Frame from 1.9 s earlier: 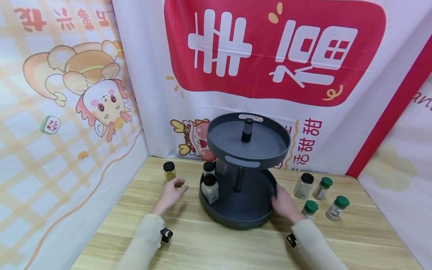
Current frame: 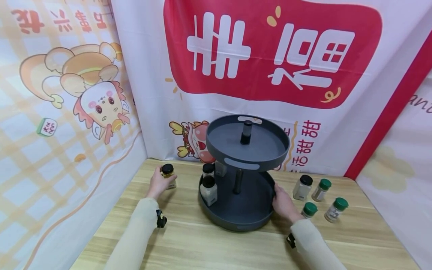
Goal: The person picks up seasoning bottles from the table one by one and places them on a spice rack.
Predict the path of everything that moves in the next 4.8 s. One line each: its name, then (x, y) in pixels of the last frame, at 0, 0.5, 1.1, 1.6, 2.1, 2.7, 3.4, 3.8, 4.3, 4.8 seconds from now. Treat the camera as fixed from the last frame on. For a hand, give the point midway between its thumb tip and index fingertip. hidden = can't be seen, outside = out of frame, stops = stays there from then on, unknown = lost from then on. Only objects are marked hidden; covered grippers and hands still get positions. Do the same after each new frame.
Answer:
black-capped jar of yellow seasoning: (169, 176) (168, 176) (168, 177) (168, 177) (168, 178) (170, 180) (173, 182) (176, 186) (181, 189) (186, 188)
left hand: (166, 170) (167, 171) (167, 172) (169, 174) (169, 174) (170, 176) (173, 178) (177, 183) (182, 185) (188, 185)

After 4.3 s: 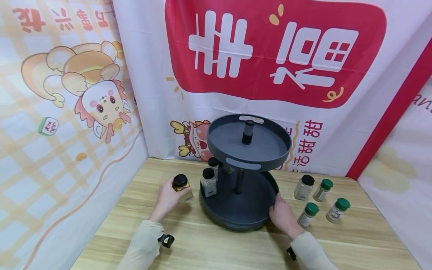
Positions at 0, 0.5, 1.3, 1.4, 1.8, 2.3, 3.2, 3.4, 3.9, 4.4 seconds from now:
black-capped jar of yellow seasoning: (182, 188) (188, 188) (198, 188) (200, 188) (204, 188) (210, 188) (214, 191) stops
left hand: (183, 185) (190, 185) (199, 184) (201, 184) (205, 184) (211, 184) (215, 187) stops

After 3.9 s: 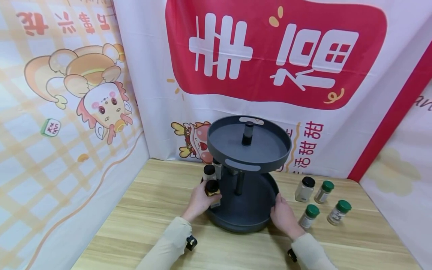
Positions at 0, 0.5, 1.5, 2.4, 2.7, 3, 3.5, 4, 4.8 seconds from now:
left hand: (215, 189) (214, 189) (211, 192) (209, 185) (203, 174) (198, 159) (202, 135) (206, 130) (206, 131)
right hand: (273, 199) (273, 200) (272, 201) (271, 202) (271, 202) (272, 201) (274, 196) (273, 193) (292, 193)

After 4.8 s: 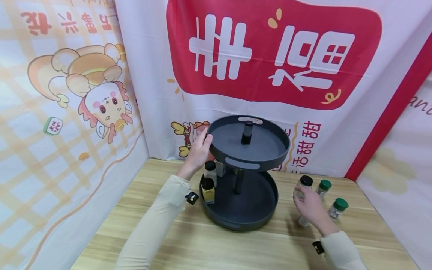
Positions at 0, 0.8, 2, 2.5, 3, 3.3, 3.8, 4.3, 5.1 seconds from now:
green-capped seasoning bottle: (303, 221) (303, 221) (306, 213) (303, 206) (302, 197) (302, 192) (304, 178) (306, 162) (310, 137)
right hand: (291, 191) (301, 203) (301, 213) (298, 205) (297, 196) (298, 190) (299, 176) (297, 158) (300, 134)

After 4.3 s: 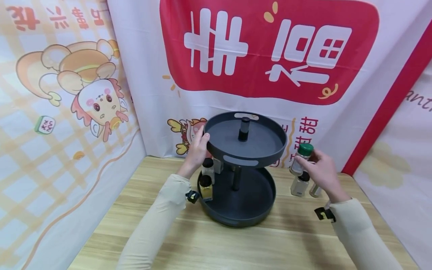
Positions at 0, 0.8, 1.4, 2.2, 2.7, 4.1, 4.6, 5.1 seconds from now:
green-capped seasoning bottle: (301, 159) (304, 134) (301, 124) (289, 120) (283, 122) (277, 124) stops
right hand: (294, 154) (296, 130) (294, 119) (282, 115) (276, 119) (272, 121) (272, 120) (277, 125)

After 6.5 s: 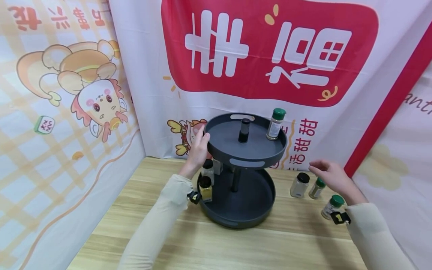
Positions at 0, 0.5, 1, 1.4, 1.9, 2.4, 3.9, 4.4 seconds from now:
right hand: (304, 165) (310, 173) (320, 178) (329, 180) (334, 183) (330, 190) (329, 202) (329, 203)

